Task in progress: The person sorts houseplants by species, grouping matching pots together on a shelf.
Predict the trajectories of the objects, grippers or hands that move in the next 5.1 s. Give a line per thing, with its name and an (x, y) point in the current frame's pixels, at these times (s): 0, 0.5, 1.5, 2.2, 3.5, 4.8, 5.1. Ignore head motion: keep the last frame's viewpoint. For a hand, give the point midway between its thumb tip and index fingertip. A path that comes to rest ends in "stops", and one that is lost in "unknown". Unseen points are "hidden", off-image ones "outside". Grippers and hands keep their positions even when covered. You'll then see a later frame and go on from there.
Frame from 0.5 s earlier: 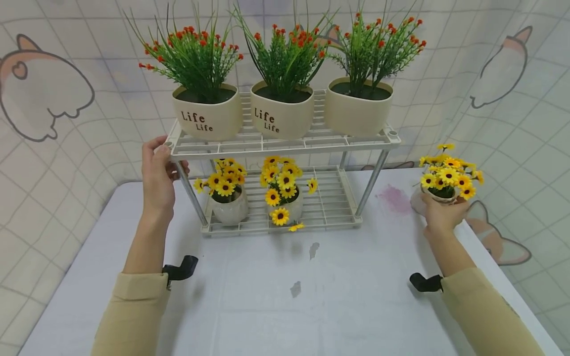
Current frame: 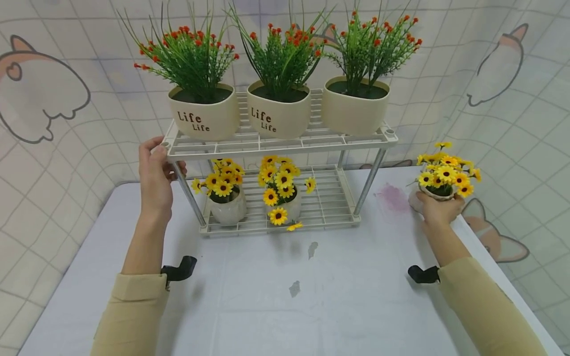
small white pot of yellow sunflowers: (438, 186) (438, 186) (437, 188) (420, 181) (402, 191) (356, 203) (348, 206)
right hand: (430, 191) (432, 188) (428, 189) (407, 185) (391, 192) (351, 207) (344, 209)

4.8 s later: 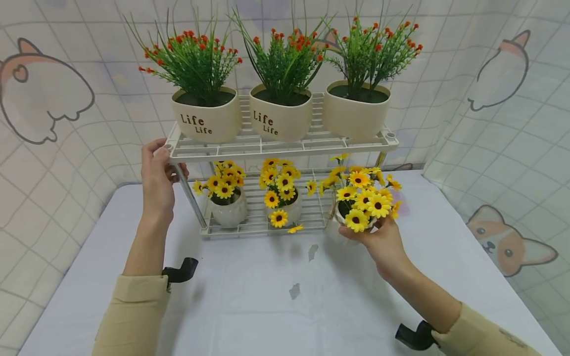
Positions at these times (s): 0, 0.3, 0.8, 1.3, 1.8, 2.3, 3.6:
small white pot of yellow sunflowers: (356, 206) (349, 208) (344, 209) (342, 210) (341, 209) (339, 205) hidden
right hand: (351, 210) (344, 211) (340, 214) stops

